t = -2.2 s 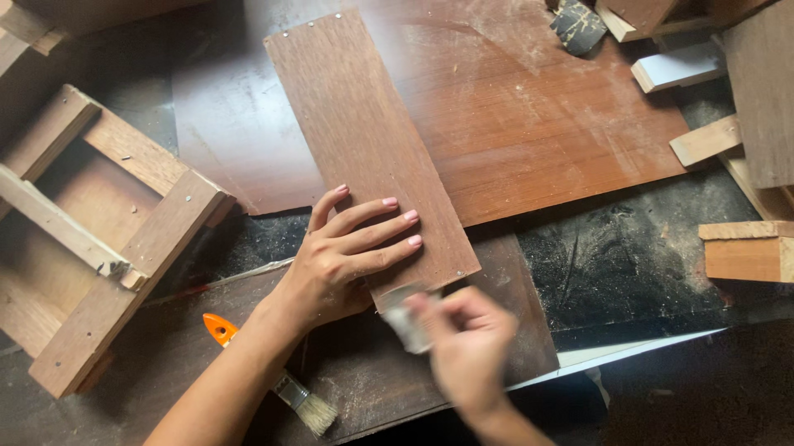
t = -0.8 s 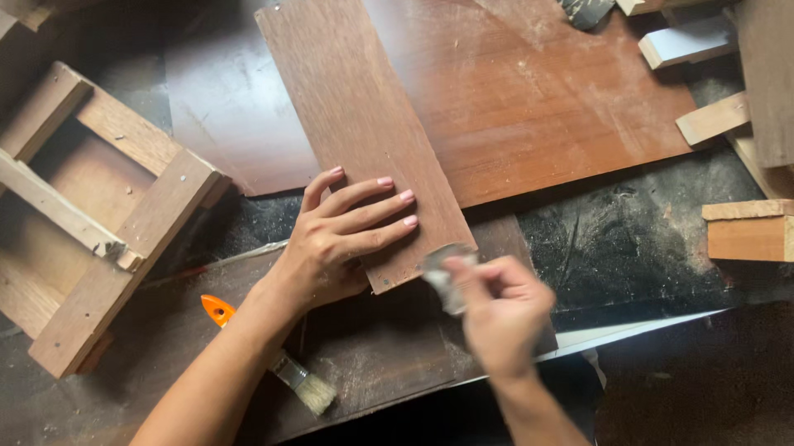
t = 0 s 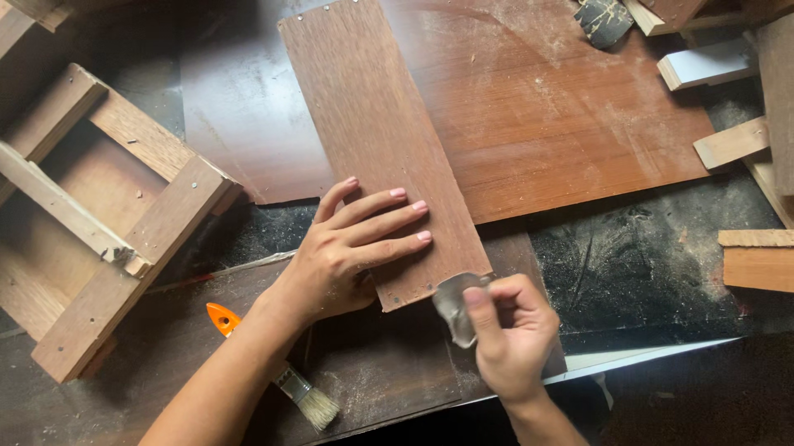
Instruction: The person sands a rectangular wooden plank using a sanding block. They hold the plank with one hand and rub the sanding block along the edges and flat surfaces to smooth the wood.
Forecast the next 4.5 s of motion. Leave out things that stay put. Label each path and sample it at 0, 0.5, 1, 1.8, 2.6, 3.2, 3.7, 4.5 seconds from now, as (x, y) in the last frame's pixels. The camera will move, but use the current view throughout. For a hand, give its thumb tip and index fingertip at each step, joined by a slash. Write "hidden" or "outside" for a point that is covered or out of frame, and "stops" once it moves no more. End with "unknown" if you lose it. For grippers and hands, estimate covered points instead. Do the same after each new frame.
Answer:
small piece of sandpaper: (458, 305) (493, 281) (487, 259) (534, 245) (501, 267) (475, 263) stops
left hand: (383, 271)/(429, 239) (338, 236)/(384, 184) (398, 305)/(425, 218) (398, 300)/(425, 219) (408, 292)/(423, 212) (418, 290)/(424, 203) stops
right hand: (472, 290)/(480, 301) (515, 279)/(496, 268) (428, 281)/(465, 248) (506, 238)/(480, 240) (504, 281)/(520, 258) (483, 255)/(505, 258) (481, 257)/(504, 256) (475, 250)/(490, 251)

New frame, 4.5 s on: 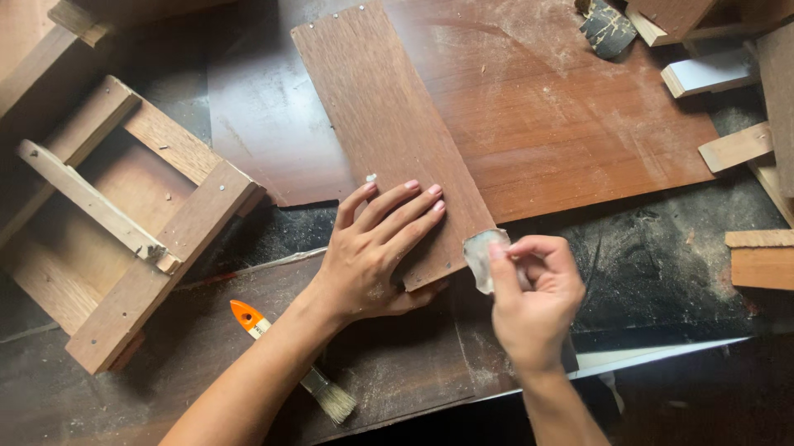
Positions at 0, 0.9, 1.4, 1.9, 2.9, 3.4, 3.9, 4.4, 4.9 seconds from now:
small piece of sandpaper: (488, 258) (421, 290) (412, 298) (449, 280) (468, 307) (516, 282) (530, 266) (492, 250) (493, 273)
left hand: (435, 285)/(440, 204) (426, 286)/(442, 203) (422, 285)/(444, 206) (421, 288)/(441, 204) (429, 285)/(437, 207) (423, 303)/(441, 209) (427, 307)/(447, 230) (421, 304)/(455, 226) (424, 292)/(454, 222)
right hand: (487, 249)/(501, 250) (438, 278)/(435, 262) (409, 303)/(401, 287) (432, 287)/(427, 267) (478, 309)/(498, 303) (533, 263)/(529, 249) (519, 285)/(528, 248) (487, 274)/(486, 229) (489, 279)/(493, 232)

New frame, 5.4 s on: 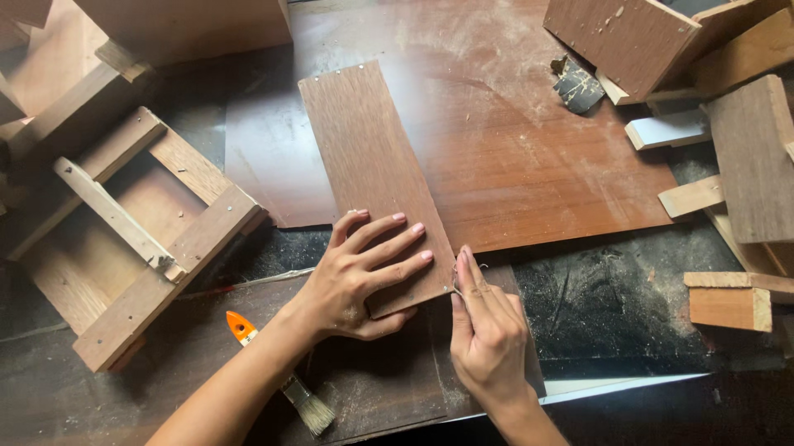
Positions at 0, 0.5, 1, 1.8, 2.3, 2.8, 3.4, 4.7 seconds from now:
small piece of sandpaper: (458, 278) (460, 299) (450, 284) (461, 283) (452, 265) (461, 277) (456, 267) (462, 280)
left hand: (402, 317)/(433, 257) (401, 314)/(430, 254) (406, 312)/(430, 252) (440, 248)/(456, 213) (441, 246)/(451, 210) stops
right hand: (458, 300)/(467, 259) (457, 307)/(463, 265) (451, 298)/(451, 260) (460, 304)/(461, 269) (458, 290)/(456, 259) (457, 292)/(460, 260) (460, 289)/(463, 259) (466, 293)/(467, 270)

